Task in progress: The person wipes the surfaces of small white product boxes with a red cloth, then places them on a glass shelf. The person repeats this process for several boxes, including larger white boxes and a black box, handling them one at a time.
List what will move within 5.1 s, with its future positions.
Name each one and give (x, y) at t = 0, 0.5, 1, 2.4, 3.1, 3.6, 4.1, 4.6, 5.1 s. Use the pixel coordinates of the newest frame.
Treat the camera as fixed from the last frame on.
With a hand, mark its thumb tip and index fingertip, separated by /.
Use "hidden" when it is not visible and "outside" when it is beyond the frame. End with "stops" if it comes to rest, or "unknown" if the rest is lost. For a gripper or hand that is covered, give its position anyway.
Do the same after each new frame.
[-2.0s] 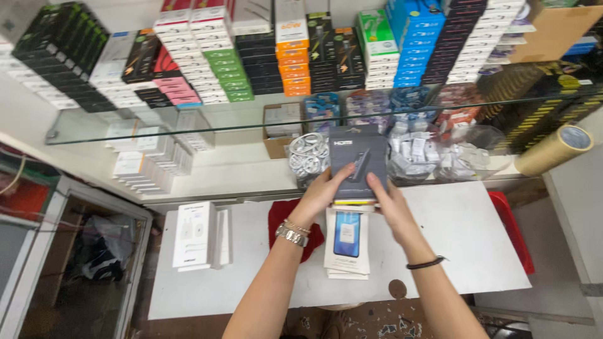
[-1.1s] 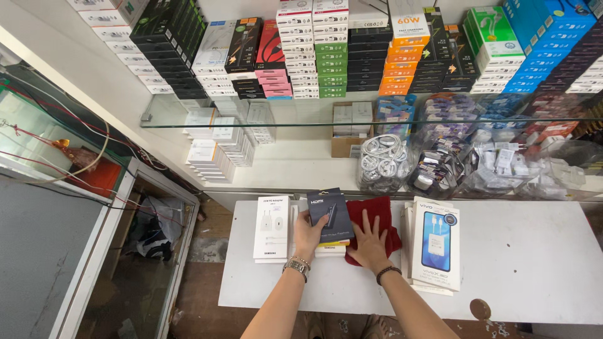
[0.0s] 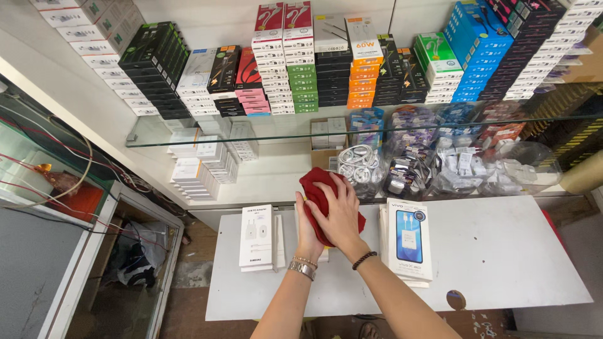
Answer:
red cloth: (322, 193) (351, 188) (344, 191) (313, 200) (309, 204) (320, 178) (321, 188) (329, 179) (318, 178)
black HDMI box: (317, 206) (327, 202) (322, 207) (303, 190) (296, 189) (322, 199) (314, 165) (323, 204) (303, 197)
left hand: (298, 195)/(320, 187) (336, 212)/(330, 200) (332, 212)/(325, 196) (292, 179)/(317, 176) (273, 170)/(307, 168) (296, 165)/(318, 164) (312, 169)/(315, 169) (312, 178)/(309, 164) (337, 213)/(305, 161)
right hand: (311, 204)/(320, 185) (348, 184)/(358, 170) (342, 183)/(347, 171) (315, 209)/(319, 180) (313, 198)/(315, 183) (323, 172)/(328, 155) (323, 175)/(329, 156) (334, 167)/(333, 156) (321, 177)/(323, 158)

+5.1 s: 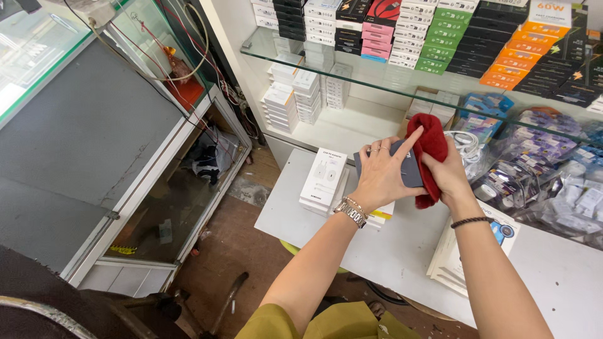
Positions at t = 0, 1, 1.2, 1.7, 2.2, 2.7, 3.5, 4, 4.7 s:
red cloth: (429, 151) (427, 158) (448, 137) (444, 155) (471, 184) (501, 182) (405, 206) (427, 157) (454, 175)
black HDMI box: (396, 165) (418, 165) (439, 171) (430, 158) (448, 174) (438, 222) hidden hidden (455, 240)
yellow and white box: (381, 213) (381, 213) (381, 213) (381, 213) (381, 213) (381, 213) (405, 200) (466, 206) (462, 214)
left hand: (424, 195)/(417, 128) (419, 145)/(408, 127) (417, 135)/(423, 130) (406, 140)/(386, 131) (418, 155)/(421, 158) (425, 193)/(414, 164) (383, 183)/(372, 176) (388, 163)/(417, 172) (412, 190)/(413, 178)
right hand: (419, 152)/(428, 134) (436, 150)/(434, 138) (435, 141)/(436, 131) (436, 152)/(446, 139) (469, 189)/(485, 171) (506, 179)/(516, 167) (410, 192)/(413, 187) (418, 170)/(438, 153) (461, 175)/(456, 165)

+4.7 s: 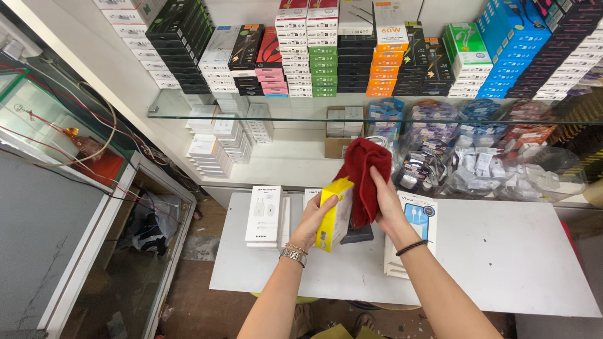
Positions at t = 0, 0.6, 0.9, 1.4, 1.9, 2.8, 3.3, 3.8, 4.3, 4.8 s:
red cloth: (367, 174) (352, 175) (359, 165) (351, 163) (399, 177) (325, 207) (364, 166) (363, 166) (347, 184) (417, 166)
yellow and white box: (334, 214) (345, 208) (327, 204) (363, 222) (364, 221) (368, 239) stops
white Samsung adapter box: (312, 200) (312, 200) (312, 200) (312, 200) (312, 200) (314, 214) (334, 216) (335, 205) (311, 182) (363, 210)
left hand: (337, 198)/(338, 186) (354, 212)/(337, 173) (336, 210)/(315, 170) (358, 222)/(341, 178) (353, 199)/(347, 197) (317, 200)/(324, 199) (335, 207)/(329, 194) (340, 204)/(334, 187) (303, 177)/(314, 175) (352, 198)/(342, 194)
right hand: (370, 173)/(367, 165) (353, 185)/(355, 161) (366, 171)/(371, 149) (357, 161)/(350, 160) (399, 174)/(405, 165) (319, 217)/(327, 191) (361, 164)/(372, 151) (361, 163)/(361, 157) (339, 197)/(354, 173) (416, 161)/(430, 155)

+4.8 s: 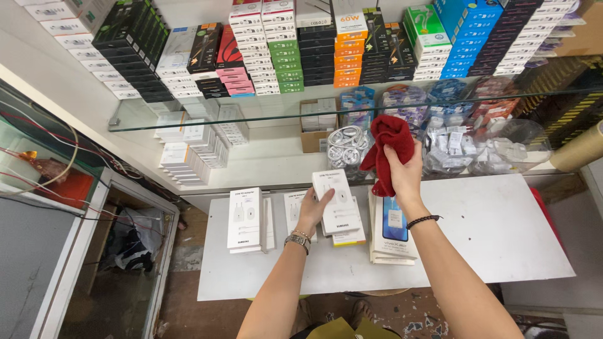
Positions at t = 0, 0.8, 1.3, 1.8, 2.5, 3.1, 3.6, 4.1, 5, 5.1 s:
red cloth: (389, 151) (360, 165) (331, 200) (339, 193) (316, 159) (317, 182) (327, 190) (333, 202) (312, 192) (304, 208)
white Samsung adapter box: (296, 213) (296, 213) (301, 211) (300, 202) (290, 182) (276, 185) (297, 190) (295, 190) (286, 210) (264, 208)
left hand: (331, 190)/(322, 186) (351, 221)/(343, 189) (315, 222)/(281, 211) (312, 202)/(303, 196) (309, 197)/(300, 178) (276, 165)/(269, 162) (306, 170)/(285, 170) (305, 169)/(277, 170) (279, 187)/(258, 177) (266, 189)/(240, 180)
right hand: (387, 146)/(400, 139) (357, 162)/(365, 152) (332, 213)/(333, 188) (335, 197)/(339, 179) (317, 159)/(326, 143) (314, 176)/(312, 174) (330, 178)/(315, 181) (326, 200)/(327, 190) (307, 189)/(313, 175) (301, 205)/(307, 185)

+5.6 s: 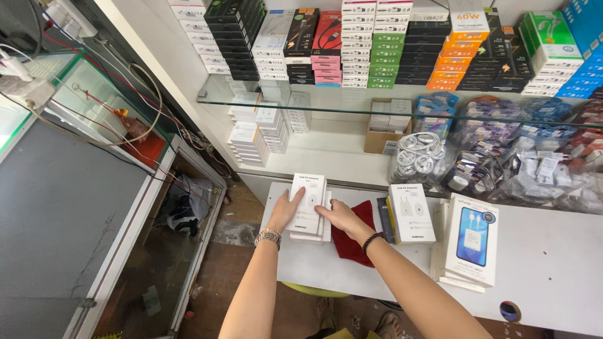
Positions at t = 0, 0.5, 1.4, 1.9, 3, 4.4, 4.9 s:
white Samsung adapter box: (307, 203) (315, 186) (323, 153) (325, 135) (317, 130) (317, 130) hidden
white Samsung adapter box: (309, 234) (309, 234) (309, 234) (309, 234) (309, 234) (319, 183) (326, 128)
left hand: (306, 186)/(290, 186) (306, 195)/(298, 170) (310, 150)/(307, 157) (321, 160)/(320, 162) (311, 169)/(312, 169) (309, 176)/(308, 179) (312, 149)/(305, 155)
right hand: (315, 208)/(323, 208) (315, 208)/(328, 182) (330, 159)/(328, 164) (327, 140)/(338, 144) (332, 152)/(333, 157) (328, 195)/(331, 187) (329, 135)/(338, 137)

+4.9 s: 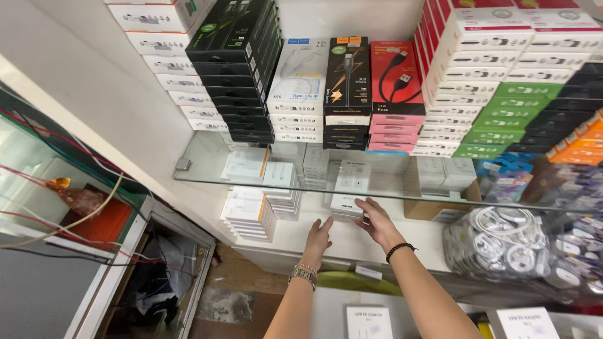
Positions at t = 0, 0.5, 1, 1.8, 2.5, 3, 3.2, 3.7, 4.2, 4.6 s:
white Samsung adapter box: (528, 326) (528, 326) (528, 326) (528, 326) (528, 326) (528, 326) (528, 326) (528, 326) (528, 326) outside
white Samsung adapter box: (351, 188) (341, 183) (341, 183) (336, 177) (336, 177) hidden hidden hidden hidden hidden
white Samsung adapter box: (368, 324) (368, 324) (368, 324) (368, 324) (354, 322) (355, 218) (347, 187) (339, 178) stops
left hand: (333, 216)/(320, 219) (335, 195)/(340, 204) (323, 185)/(337, 194) (329, 294)/(318, 292) outside/(342, 315) (334, 237)/(323, 233) (335, 226)/(326, 224) (336, 219)/(332, 217) (416, 275)/(413, 269) (494, 337)/(482, 323)
right hand: (356, 198)/(364, 196) (359, 167)/(353, 169) (361, 167)/(344, 173) (380, 287)/(379, 289) outside/(373, 318) (363, 239)/(371, 227) (353, 200)/(364, 194) (340, 192)/(358, 182) (441, 254)/(445, 240) (514, 317)/(519, 309)

